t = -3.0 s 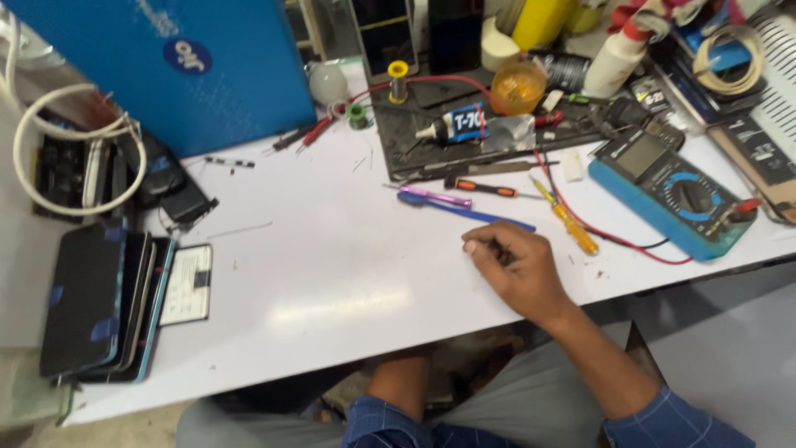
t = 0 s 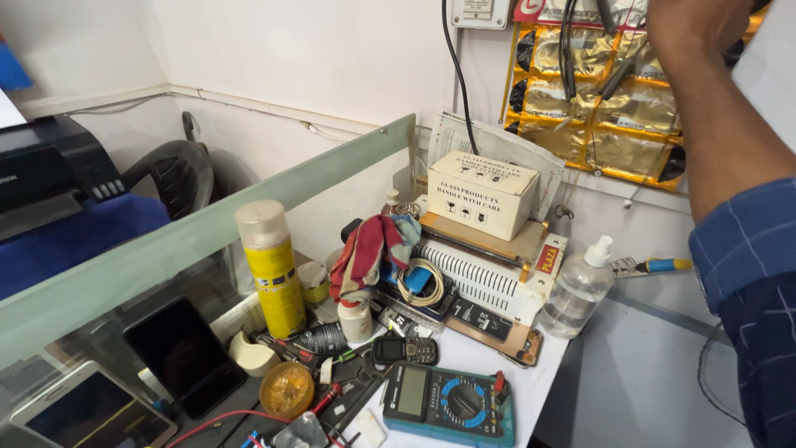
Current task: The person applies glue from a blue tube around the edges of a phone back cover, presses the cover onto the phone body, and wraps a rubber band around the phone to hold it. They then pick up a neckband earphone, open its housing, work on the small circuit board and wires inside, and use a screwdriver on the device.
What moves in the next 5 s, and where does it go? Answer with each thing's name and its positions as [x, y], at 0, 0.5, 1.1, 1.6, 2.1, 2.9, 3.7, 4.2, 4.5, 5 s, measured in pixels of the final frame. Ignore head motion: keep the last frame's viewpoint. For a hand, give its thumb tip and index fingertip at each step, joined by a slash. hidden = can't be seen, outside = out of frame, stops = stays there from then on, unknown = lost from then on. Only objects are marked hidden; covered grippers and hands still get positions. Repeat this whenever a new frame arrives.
grey neckband earphone: hidden hidden [416, 251] outside outside outside outside outside outside outside

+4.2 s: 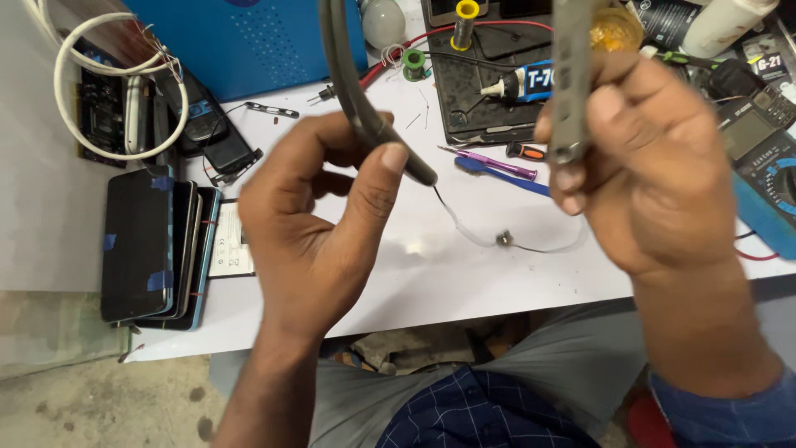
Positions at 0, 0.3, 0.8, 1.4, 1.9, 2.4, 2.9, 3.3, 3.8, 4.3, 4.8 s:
grey neckband earphone: [454, 81] [435, 115] [410, 163] [411, 190] [403, 191] [405, 187] [415, 191] [414, 192] [401, 185] [407, 184] [408, 206]
dark plastic housing cover: hidden hidden hidden hidden hidden [455, 215] [451, 205] [454, 209] [435, 197] [414, 198] [414, 198]
small green circuit board: hidden hidden hidden hidden hidden hidden hidden [454, 181] [439, 187] [443, 184] [422, 174]
left hand: [398, 154]/[388, 138] [401, 188]/[391, 167] [458, 206]/[457, 168] [450, 201]/[460, 187] [455, 197]/[458, 175] [458, 215]/[455, 178] [426, 193]/[426, 166] [422, 201]/[411, 168] [440, 206]/[432, 187] [397, 194]/[383, 159] [399, 156]/[398, 148]
right hand: [611, 99]/[574, 91] [529, 171]/[520, 145] [484, 226]/[497, 197] [483, 252]/[490, 220] [476, 249]/[483, 217] [487, 225]/[486, 200] [481, 199]/[474, 187] [483, 197]/[476, 187] [476, 194]/[472, 185] [477, 182]/[473, 179] [474, 151]/[464, 154]

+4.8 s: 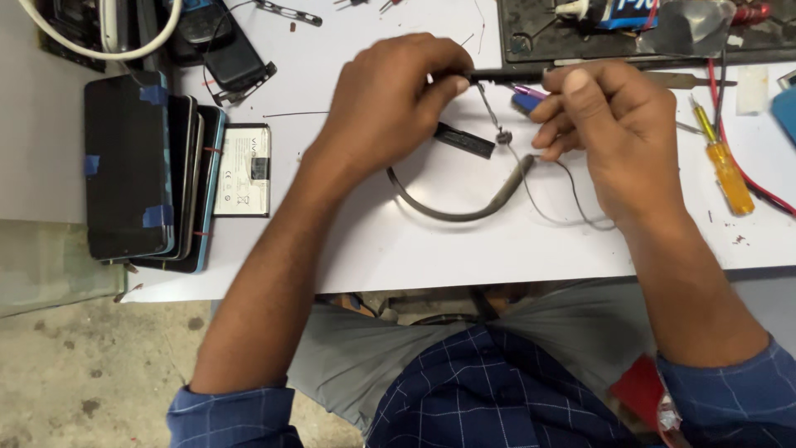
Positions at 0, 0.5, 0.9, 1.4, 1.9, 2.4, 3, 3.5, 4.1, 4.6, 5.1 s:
grey neckband earphone: [466, 149] [453, 166] [463, 178] [460, 180] [463, 174] [460, 167] [434, 151] [443, 171] stops
small green circuit board: [490, 109] [482, 122] [492, 131] [494, 134] [503, 125] [502, 122] [465, 115] [452, 117] [461, 122] [460, 121] [455, 119]
left hand: [463, 83]/[463, 72] [451, 100]/[457, 94] [453, 110]/[463, 102] [459, 105]/[465, 98] [461, 101]/[465, 90] [459, 100]/[460, 93] [431, 108]/[439, 72] [465, 127]/[453, 111] [462, 132]/[460, 117] [458, 128]/[456, 115] [451, 126]/[450, 113]
right hand: [569, 83]/[549, 86] [515, 155]/[513, 137] [513, 157]/[504, 133] [504, 162]/[504, 139] [504, 145]/[516, 120] [506, 144]/[519, 127] [491, 137]/[485, 110] [505, 111]/[507, 103] [502, 130]/[507, 111] [506, 131]/[513, 112] [513, 122]/[514, 106]

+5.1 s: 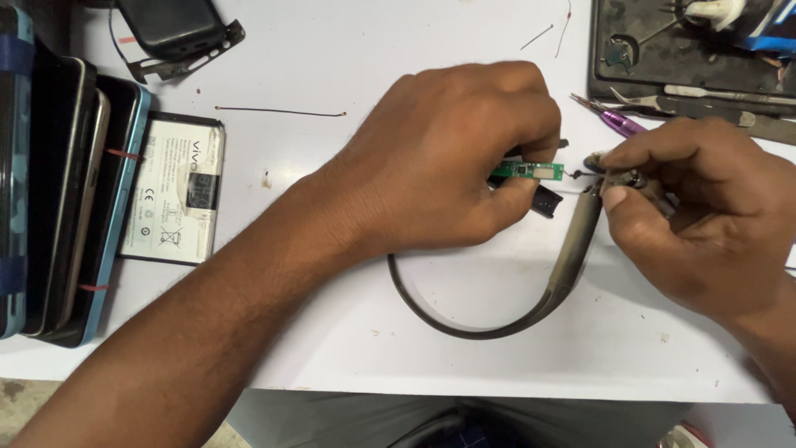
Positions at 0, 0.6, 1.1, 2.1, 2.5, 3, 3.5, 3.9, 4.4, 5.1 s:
small green circuit board: [529, 169] [530, 169] [551, 173] [555, 161] [551, 165] [546, 171] [549, 165] [555, 169] [560, 165] [561, 162]
left hand: [518, 178]/[524, 159] [519, 179]/[533, 153] [531, 192]/[561, 161] [503, 128]/[527, 87] [501, 126]/[525, 85] [494, 126]/[523, 84] [491, 128]/[526, 85] [498, 127]/[531, 90] [495, 133]/[536, 94] [496, 130]/[531, 82]
right hand: [610, 181]/[620, 157] [641, 190]/[674, 149] [571, 193]/[603, 172] [576, 182]/[603, 155] [573, 188]/[598, 164] [568, 195]/[592, 172] [567, 193]/[592, 164] [565, 195]/[588, 166] [592, 176]/[598, 175] [587, 190]/[609, 158]

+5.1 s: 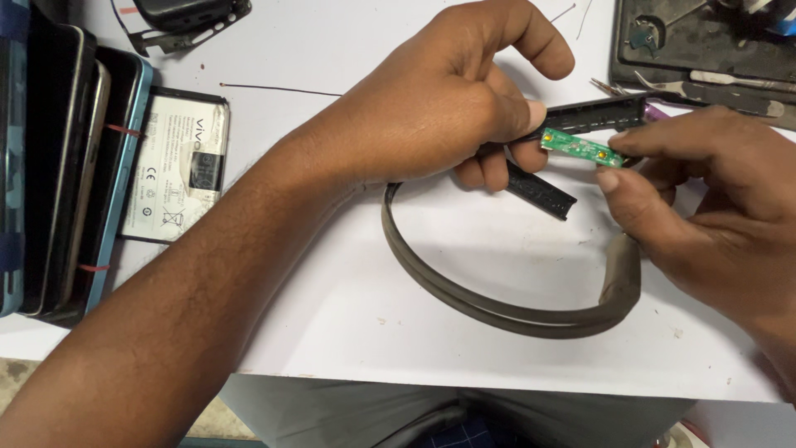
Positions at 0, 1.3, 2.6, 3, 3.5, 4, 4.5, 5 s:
grey neckband earphone: [512, 234] [509, 233] [476, 163] [476, 158] [524, 165] outside outside outside
small green circuit board: [581, 148] [579, 157] [535, 74] outside outside outside outside outside
left hand: [515, 112]/[554, 61] [525, 108]/[557, 63] [483, 21]/outside outside outside [596, 3]/[596, 5] [641, 62]/[646, 35] [610, 86]/[650, 28]
right hand: [608, 178]/[632, 144] [606, 183]/[631, 153] [610, 275]/[600, 233] [594, 302]/[593, 271] [623, 263]/[631, 208] [716, 164]/[783, 137] [694, 157]/[684, 97] [675, 175]/[689, 141]

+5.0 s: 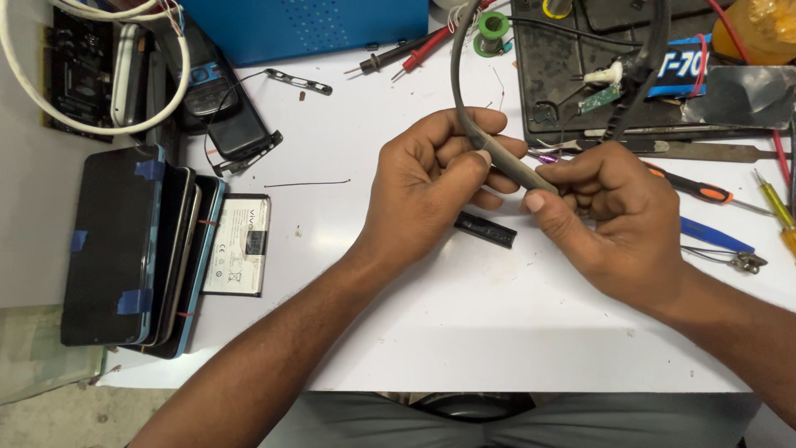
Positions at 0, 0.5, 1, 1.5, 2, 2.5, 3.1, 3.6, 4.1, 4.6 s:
grey neckband earphone: [547, 81] [550, 86] [557, 95] [557, 89] [560, 96] [586, 94] [566, 74] [559, 84] [556, 105] [532, 104]
small green circuit board: [599, 100] [601, 104] [609, 120] [603, 115] [605, 122] [615, 138] [610, 111] [594, 113] [586, 121] [573, 104]
left hand: [478, 158]/[498, 123] [480, 157]/[500, 133] [496, 191]/[503, 135] [481, 161]/[502, 120] [504, 189]/[504, 132] [516, 214]/[520, 118] [482, 129]/[502, 121] [498, 149]/[503, 136] [504, 158]/[512, 146] [475, 138]/[455, 112]
right hand: [540, 203]/[547, 181] [535, 213]/[554, 202] [526, 219]/[545, 209] [527, 210]/[552, 199] [525, 223]/[541, 210] [523, 231]/[543, 207] [534, 205]/[542, 190] [542, 188]/[525, 165] [537, 176]/[529, 158] [540, 173]/[545, 151]

